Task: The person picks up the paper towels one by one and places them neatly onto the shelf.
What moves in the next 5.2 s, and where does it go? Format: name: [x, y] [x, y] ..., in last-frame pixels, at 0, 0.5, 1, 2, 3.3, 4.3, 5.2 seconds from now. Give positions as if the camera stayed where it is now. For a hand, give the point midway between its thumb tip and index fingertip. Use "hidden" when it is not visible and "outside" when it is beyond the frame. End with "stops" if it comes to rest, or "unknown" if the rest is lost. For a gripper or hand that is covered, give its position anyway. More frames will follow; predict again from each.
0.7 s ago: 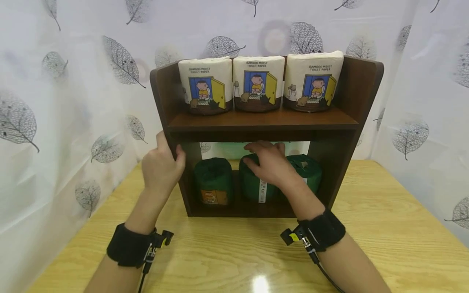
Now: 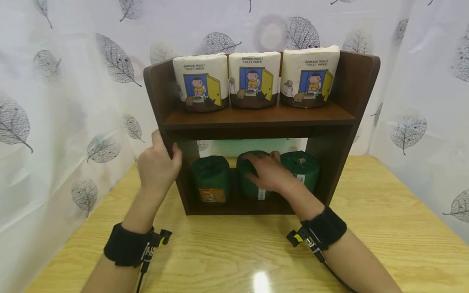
green-wrapped paper roll: [299, 174] [299, 174] [299, 174] [299, 174] [297, 177] [290, 174] [289, 174]
right hand: [244, 166] [261, 164] [248, 162] [253, 169] [287, 152] [289, 162] [274, 159]

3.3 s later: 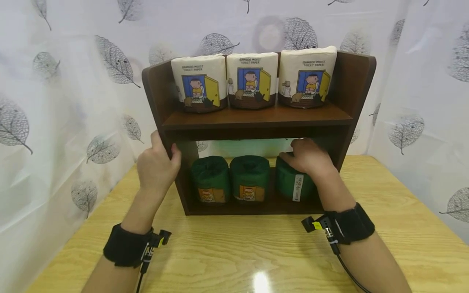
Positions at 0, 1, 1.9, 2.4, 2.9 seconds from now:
right hand: [285, 152] [287, 161] [273, 159] [274, 162] [288, 164]

